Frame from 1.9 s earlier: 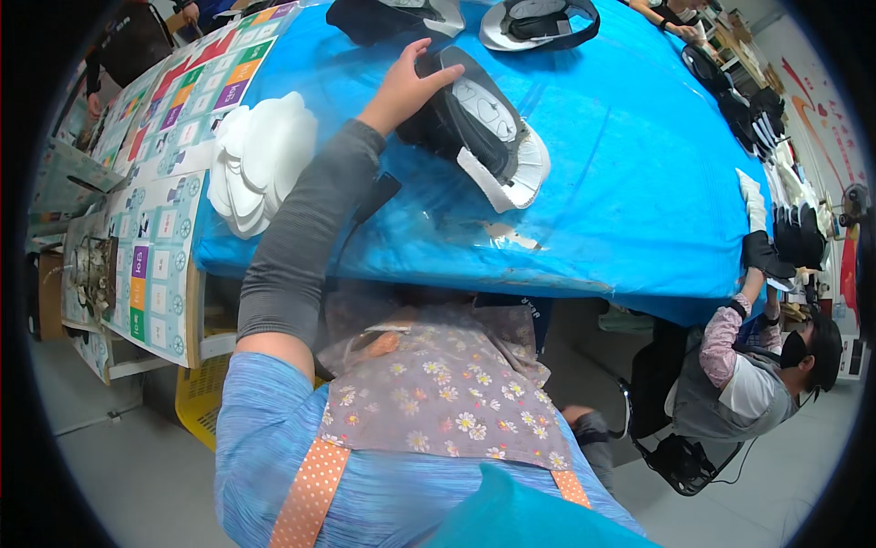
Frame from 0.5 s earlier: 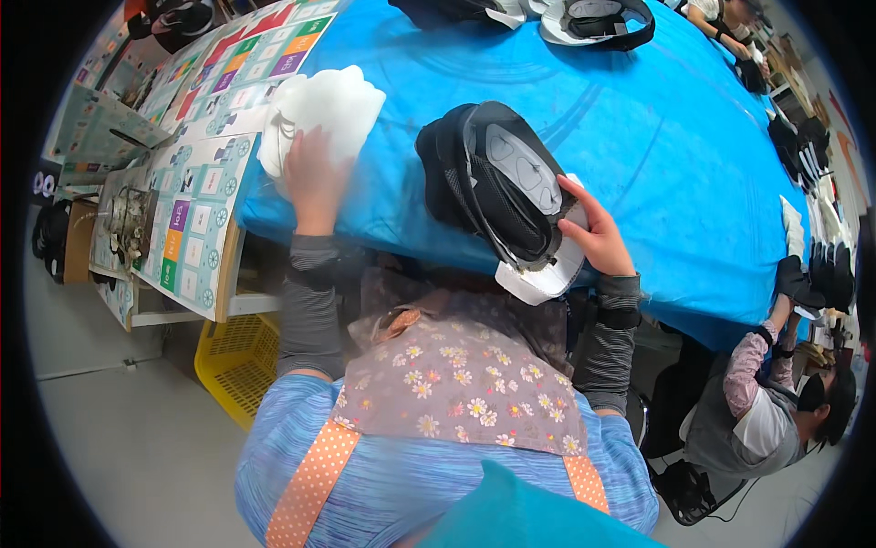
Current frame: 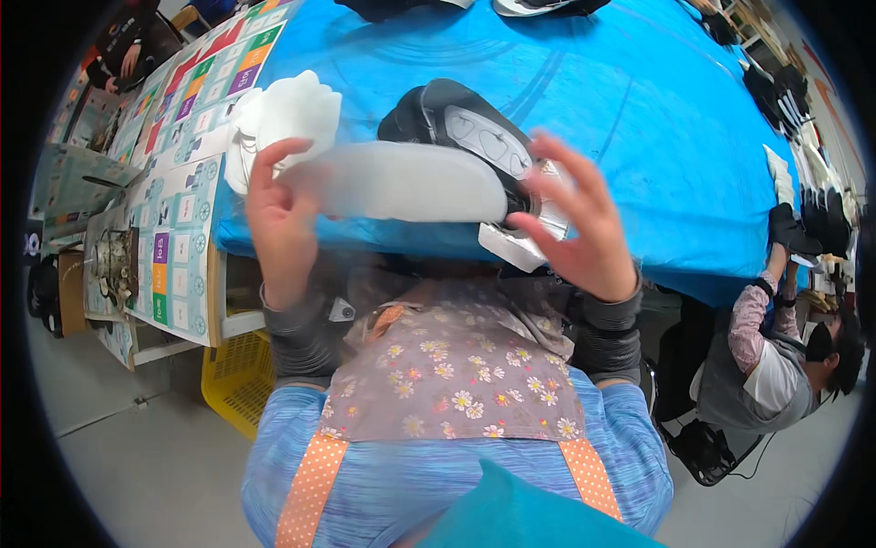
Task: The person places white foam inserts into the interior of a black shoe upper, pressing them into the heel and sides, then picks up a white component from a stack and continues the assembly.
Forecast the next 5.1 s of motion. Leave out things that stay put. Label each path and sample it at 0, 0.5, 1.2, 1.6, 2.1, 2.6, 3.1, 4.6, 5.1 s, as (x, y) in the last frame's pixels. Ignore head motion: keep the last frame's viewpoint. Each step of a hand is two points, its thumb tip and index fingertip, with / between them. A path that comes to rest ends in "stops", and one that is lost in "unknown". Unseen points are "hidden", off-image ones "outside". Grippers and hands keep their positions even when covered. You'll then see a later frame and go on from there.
black shoe upper with grey lining: (472, 144) (472, 144) (472, 144) (488, 164) (464, 228) (458, 249) (460, 242) (450, 255) (461, 257)
white foam heel insert: (397, 182) (439, 159) (437, 249) (476, 214) (480, 167) (422, 178) (427, 182) (426, 177) (436, 176)
left hand: (318, 167)/(308, 141) (449, 175)/(368, 90) (478, 295)/(486, 197) (477, 216)/(471, 100) (421, 171)/(418, 111) (409, 196)/(428, 145) (412, 190)/(435, 144) (421, 170)/(413, 158) (421, 169)/(411, 162)
right hand: (523, 208)/(516, 167) (498, 225)/(492, 194) (485, 313)/(478, 181) (507, 275)/(532, 169) (490, 204)/(533, 160) (433, 238)/(474, 183) (433, 238)/(482, 196) (416, 237)/(459, 186) (467, 190)/(477, 175)

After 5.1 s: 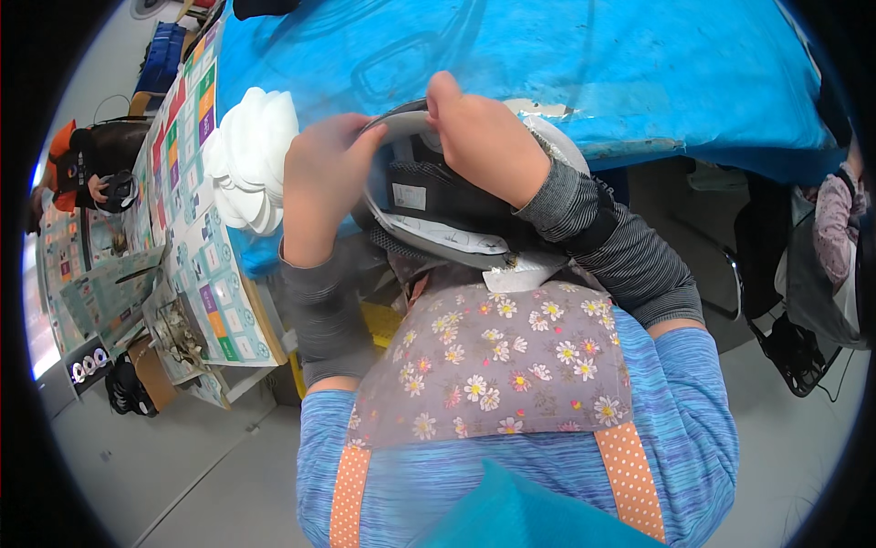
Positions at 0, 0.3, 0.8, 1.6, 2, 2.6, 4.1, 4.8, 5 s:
black shoe upper with grey lining: (458, 203) (456, 204) (459, 196) (463, 170) (462, 169) (461, 169) (450, 150) (465, 149) (466, 149)
left hand: (379, 127)/(370, 124) (381, 134)/(374, 130) (383, 120)/(379, 110) (384, 101)/(386, 34) (393, 97)/(417, 46) (418, 72)/(402, 62) (390, 56)/(372, 43) (400, 68)/(393, 47) (400, 69)/(394, 54)
right hand: (441, 124)/(443, 104) (427, 114)/(432, 99) (418, 95)/(407, 69) (487, 49)/(478, 40) (497, 56)/(493, 45) (490, 53)/(490, 52) (493, 23)/(507, 21) (495, 38)/(498, 15) (504, 42)/(521, 40)

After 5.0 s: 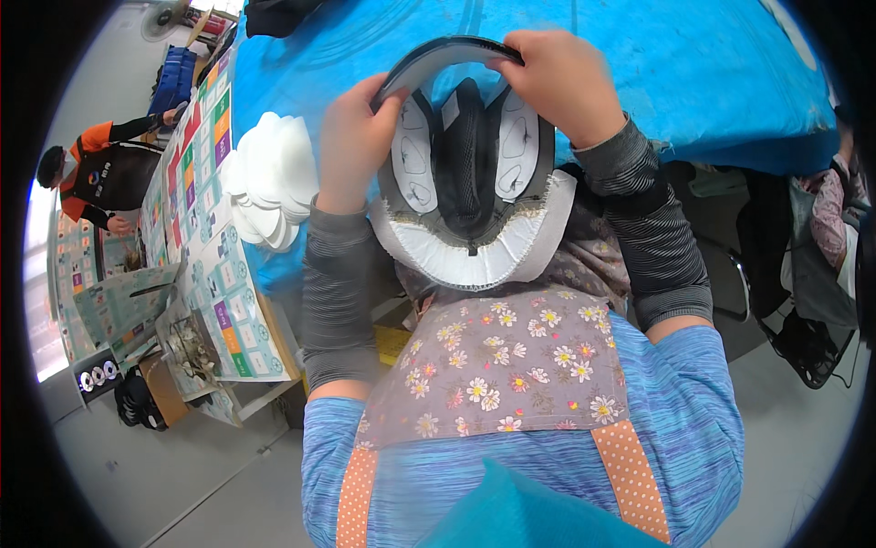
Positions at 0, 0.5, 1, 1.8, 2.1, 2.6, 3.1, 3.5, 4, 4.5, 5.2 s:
black shoe upper with grey lining: (468, 164) (456, 151) (434, 148) (448, 185) (447, 184) (399, 51) (426, 134) (424, 135) (466, 175) (448, 125) (456, 119)
left hand: (405, 92)/(399, 79) (408, 78)/(407, 90) (377, 92)/(369, 97) (418, 114)/(406, 96) (396, 129)/(393, 113) (374, 101)/(325, 63) (331, 108)/(342, 82) (335, 97)/(355, 80) (334, 102)/(340, 93) (381, 75)/(358, 55) (421, 91)/(384, 65)
right hand: (496, 64)/(512, 60) (456, 80)/(477, 58) (458, 97)/(464, 77) (446, 87)/(438, 75) (480, 98)/(497, 93) (423, 69)/(430, 1) (530, 72)/(480, 61) (491, 80)/(464, 23) (571, 121)/(539, 83) (515, 66)/(510, 1) (464, 56)/(472, 20)

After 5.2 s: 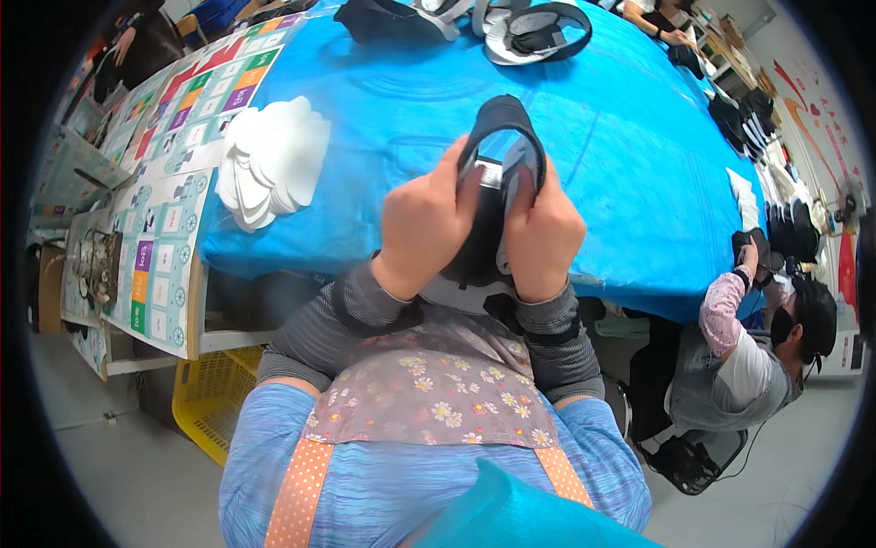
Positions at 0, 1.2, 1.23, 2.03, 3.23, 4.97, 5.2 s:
black shoe upper with grey lining: (489, 205) (150, 251) (149, 253) stops
white foam heel insert: hidden hidden hidden hidden hidden (454, 126) (516, 56)
left hand: (481, 174)/(466, 138) (143, 273)/(126, 282) (148, 265)/(129, 273) (137, 298)/(127, 300) (300, 177)/(309, 160) (440, 120)/(431, 102) (438, 116)/(428, 105)
right hand: (521, 168)/(538, 146) (467, 234)/(460, 226) (466, 235)/(458, 228) (474, 242)/(468, 235) (470, 241)/(466, 235) (462, 126)/(469, 110) (521, 40)/(523, 51)

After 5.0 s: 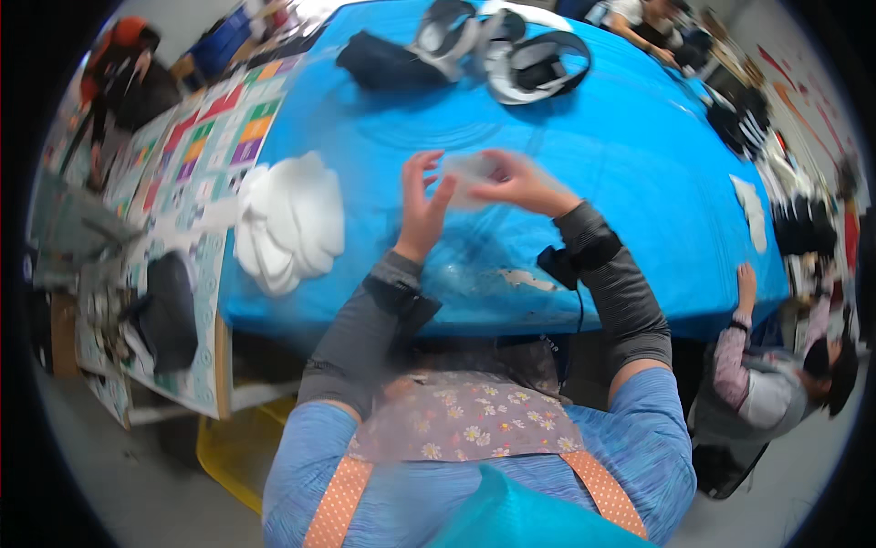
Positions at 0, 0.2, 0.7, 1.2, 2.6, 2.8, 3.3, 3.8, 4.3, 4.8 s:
white foam heel insert: (468, 181) (520, 95) (531, 90) (559, 217) (564, 304) (575, 312) (594, 319) (588, 319) (580, 335) (548, 299)
black shoe upper with grey lining: (538, 66) (538, 66) (550, 72) (512, 166) (522, 273) stops
black shoe upper with grey lining: hidden hidden (281, 113) (281, 113) (281, 113) (272, 103) (304, 64) (599, 82) (579, 102) (596, 136)
black shoe upper with grey lining: (390, 64) (390, 64) (390, 64) (390, 64) (390, 64) (390, 64) (421, 71) (681, 121) (707, 195) (707, 195)
left hand: (455, 177)/(443, 156) (452, 171)/(440, 158) (465, 176)/(458, 172) (410, 148)/(410, 146) (388, 100)/(375, 93) (322, 99)/(291, 108) (338, 67)/(336, 54) (572, 97)/(596, 81) (519, 108)/(533, 86) (484, 224)/(496, 207)
right hand: (477, 182)/(481, 161) (525, 80)/(526, 87) (523, 77)/(545, 90) (577, 220)/(566, 191) (576, 324)/(590, 270) (588, 332)/(600, 280) (605, 341)/(622, 292) (591, 344)/(616, 297) (586, 366)/(612, 304) (554, 335)/(593, 269)

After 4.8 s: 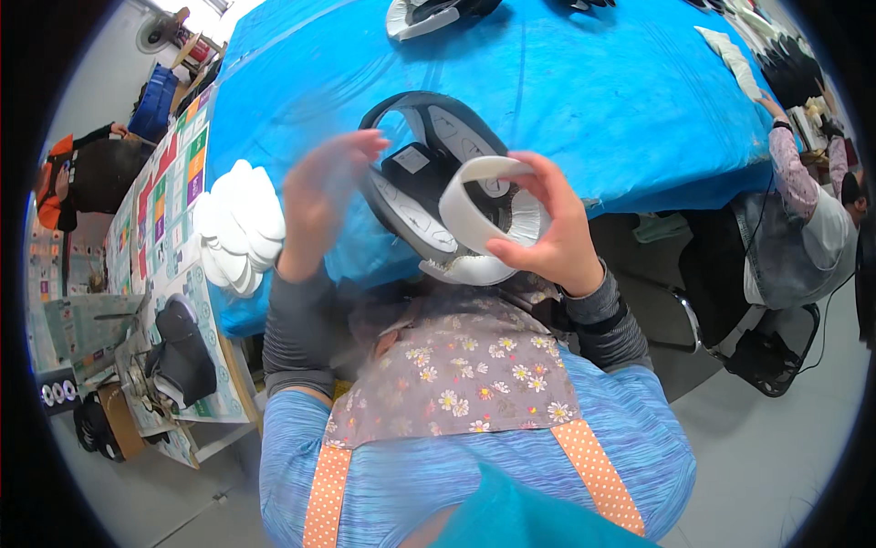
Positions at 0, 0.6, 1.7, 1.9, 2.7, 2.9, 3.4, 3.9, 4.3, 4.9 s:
white foam heel insert: (468, 205) (393, 177) (394, 134) (383, 135) (361, 146) (360, 146) (353, 150) (372, 145) stops
black shoe upper with grey lining: (438, 178) (438, 178) (442, 186) (438, 190) (428, 196) (426, 196) (424, 197) (430, 203) stops
left hand: (352, 156)/(371, 133) (375, 194)/(395, 159) (372, 128)/(391, 98) (356, 130)/(381, 106) (337, 142)/(363, 113) (338, 143)/(364, 115) (336, 151)/(359, 120) (370, 147)/(359, 133) (359, 140)/(353, 133) (365, 144)/(358, 138)
right hand: (487, 244)/(518, 153) (409, 260)/(438, 140) (407, 193)/(456, 127) (400, 194)/(447, 127) (385, 204)/(424, 133) (385, 201)/(422, 132) (382, 207)/(416, 135) (378, 212)/(400, 138) (378, 210)/(400, 137) (374, 215)/(402, 149)

